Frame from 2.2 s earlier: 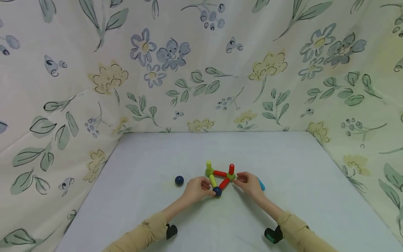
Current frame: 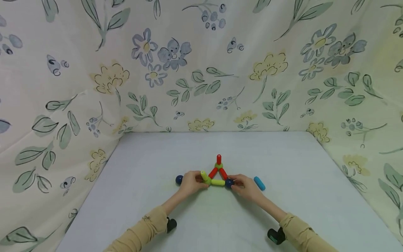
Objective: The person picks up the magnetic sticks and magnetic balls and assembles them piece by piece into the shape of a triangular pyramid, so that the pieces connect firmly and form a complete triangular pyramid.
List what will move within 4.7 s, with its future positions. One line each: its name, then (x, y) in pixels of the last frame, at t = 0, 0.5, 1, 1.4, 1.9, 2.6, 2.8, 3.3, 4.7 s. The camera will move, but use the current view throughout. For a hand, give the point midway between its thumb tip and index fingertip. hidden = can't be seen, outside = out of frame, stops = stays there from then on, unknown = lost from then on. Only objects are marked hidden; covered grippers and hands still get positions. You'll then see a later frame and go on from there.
light blue magnetic stick: (259, 183) (259, 183) (259, 182) (257, 181) (252, 176) (242, 170) (239, 171) (233, 174) (231, 176)
right hand: (231, 183) (253, 175) (258, 184) (257, 184) (252, 178) (242, 171) (239, 172) (233, 175) (231, 179)

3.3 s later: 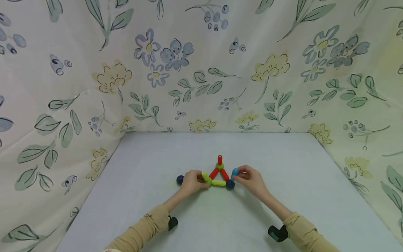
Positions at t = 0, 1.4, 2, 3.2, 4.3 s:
light blue magnetic stick: (234, 174) (232, 177) (231, 175) (227, 177) (226, 177)
left hand: (208, 184) (207, 178) (213, 178) (221, 163) (185, 172)
right hand: (234, 176) (232, 180) (231, 178) (227, 179) (226, 179)

